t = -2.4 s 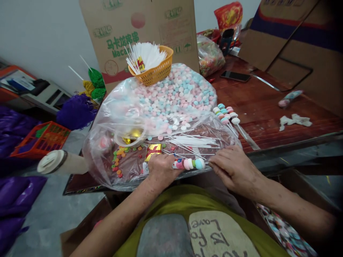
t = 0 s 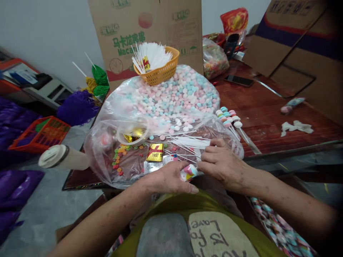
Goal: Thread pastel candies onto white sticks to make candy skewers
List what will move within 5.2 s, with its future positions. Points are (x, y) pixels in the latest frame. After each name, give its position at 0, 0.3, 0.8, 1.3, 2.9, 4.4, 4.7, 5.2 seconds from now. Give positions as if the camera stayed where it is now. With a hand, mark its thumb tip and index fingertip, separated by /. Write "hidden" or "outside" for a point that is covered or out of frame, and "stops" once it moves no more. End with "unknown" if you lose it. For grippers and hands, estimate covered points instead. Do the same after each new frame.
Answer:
pastel candy skewer: (189, 173) (180, 173) (168, 171) (170, 175) (145, 194) (122, 185) (120, 184) (115, 185)
clear printed candy wrapper: (188, 173) (180, 173) (171, 169) (175, 173) hidden (122, 181) (121, 180) (115, 182)
left hand: (198, 192)/(195, 177) (198, 183)/(194, 174) (181, 163)/(183, 153) (183, 165)/(180, 166) unknown
right hand: (201, 168)/(202, 172) (195, 166)/(192, 166) (189, 161)/(196, 167) (191, 159)/(197, 164) (160, 174)/(150, 172) (132, 134)/(135, 132) (131, 130)/(134, 128) (126, 126)/(128, 127)

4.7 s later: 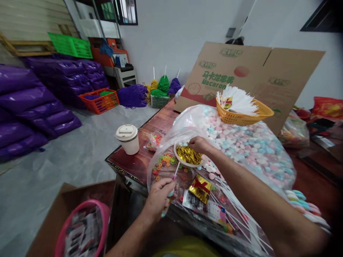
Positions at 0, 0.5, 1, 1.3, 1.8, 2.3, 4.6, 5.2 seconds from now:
pastel candy skewer: (168, 201) (166, 200) (197, 204) (232, 228) (219, 213) (214, 220) hidden hidden
clear printed candy wrapper: (169, 197) (167, 196) (197, 201) (232, 225) (219, 210) (216, 215) hidden hidden
gold and red twist tie packet: (200, 188) (200, 188) (200, 188) (200, 188) (200, 188) (200, 188) (221, 196) (251, 217)
gold twist tie: hidden (189, 144) (206, 180) (236, 197) (265, 199) (221, 199) hidden hidden
left hand: (175, 182)/(174, 185) (174, 182)/(173, 184) (201, 185)/(202, 180) (244, 213)/(243, 207) (235, 197)/(227, 193) (224, 201)/(218, 209) (207, 191)/(201, 174) (220, 206)/(221, 191)
right hand: (187, 147)/(189, 147) (189, 143)/(189, 144) (213, 183)/(203, 159) (253, 205)/(227, 180) (259, 214)/(250, 209) (225, 202)/(227, 177) outside (231, 205)/(228, 208)

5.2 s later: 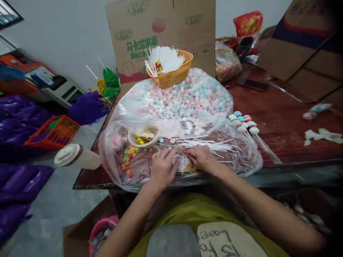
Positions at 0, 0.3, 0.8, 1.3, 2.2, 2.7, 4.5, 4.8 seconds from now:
white, brown and pink candy skewer: (251, 124) (251, 124) (251, 124) (251, 124) (260, 123) (220, 157) (205, 168) (203, 171)
clear printed candy wrapper: (183, 163) (188, 162) (188, 163) (196, 157) (195, 148) (206, 158) hidden (190, 173)
left hand: (176, 163)/(174, 150) (189, 151)/(188, 153) (183, 155)/(182, 155) (199, 157)/(195, 160) (185, 153)/(192, 150) (198, 164)/(198, 156) unknown
right hand: (187, 155)/(189, 158) (195, 147)/(193, 137) (197, 152)/(196, 142) (207, 153)/(209, 155) (292, 139)/(283, 131) (270, 160)/(253, 158) (240, 166)/(231, 165) (241, 172)/(231, 170)

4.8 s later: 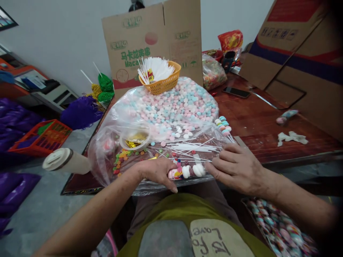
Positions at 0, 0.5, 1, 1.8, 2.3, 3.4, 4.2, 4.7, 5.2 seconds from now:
clear printed candy wrapper: (176, 173) (179, 167) (181, 168) (179, 171) (183, 171) (179, 172) (183, 173) (183, 177) (181, 176)
left hand: (177, 192)/(171, 182) (181, 179)/(176, 170) (177, 167)/(176, 163) (183, 189)/(180, 181) (189, 187)/(184, 179) (181, 191)/(181, 182) (188, 181)/(184, 178) (193, 195)/(188, 183) (195, 192)/(192, 170)
right hand: (215, 169)/(208, 168) (215, 166)/(209, 169) (219, 169)/(212, 170) (216, 167)/(210, 168) (210, 171)/(205, 174) (211, 158)/(206, 158) (211, 175)/(209, 177) (208, 176)/(207, 179) (203, 176)/(201, 178)

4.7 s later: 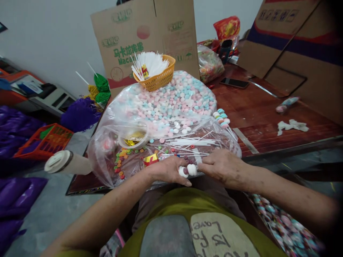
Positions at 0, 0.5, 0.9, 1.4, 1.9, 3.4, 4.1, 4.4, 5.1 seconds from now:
white, brown and pink candy skewer: (186, 171) (187, 169) (189, 168) (188, 170) (190, 166) (187, 166) (185, 167) (186, 168) (185, 161)
clear printed candy wrapper: (182, 171) (180, 171) (179, 170) (178, 169) (181, 166) (177, 166) (180, 167) (182, 168) (183, 162)
left hand: (192, 188)/(187, 177) (194, 185)/(191, 164) (175, 185)/(171, 179) (179, 184)/(179, 173) (175, 166)/(175, 163) (174, 174)/(173, 172) (183, 180)/(177, 174) (187, 181)/(183, 172) (172, 160)/(172, 161)
right hand: (206, 169)/(205, 172) (202, 169)/(200, 171) (216, 164)/(210, 165) (214, 168)/(209, 169) (211, 168)/(208, 171) (215, 170)/(210, 173) (210, 168)/(203, 169) (204, 171)/(201, 175) (204, 161)/(208, 168)

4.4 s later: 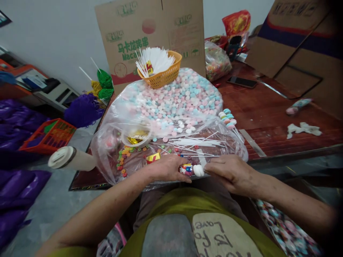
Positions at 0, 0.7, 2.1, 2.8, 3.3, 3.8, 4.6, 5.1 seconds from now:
white, brown and pink candy skewer: (191, 170) (190, 162) (187, 171) (167, 180) (174, 173) (175, 169) (176, 168) (167, 166)
clear printed candy wrapper: (186, 170) (187, 163) (184, 171) (167, 180) (172, 174) (177, 169) (181, 166) (168, 164)
left hand: (191, 183)/(187, 173) (176, 161)/(176, 161) (193, 186)/(187, 174) (187, 180)/(190, 155) unknown
right hand: (209, 173)/(207, 177) (209, 163)/(214, 170) (205, 175)/(204, 179) (189, 168)/(194, 174) (199, 161)/(205, 167) (196, 163)/(203, 170) (191, 158)/(200, 165) (183, 154)/(182, 155)

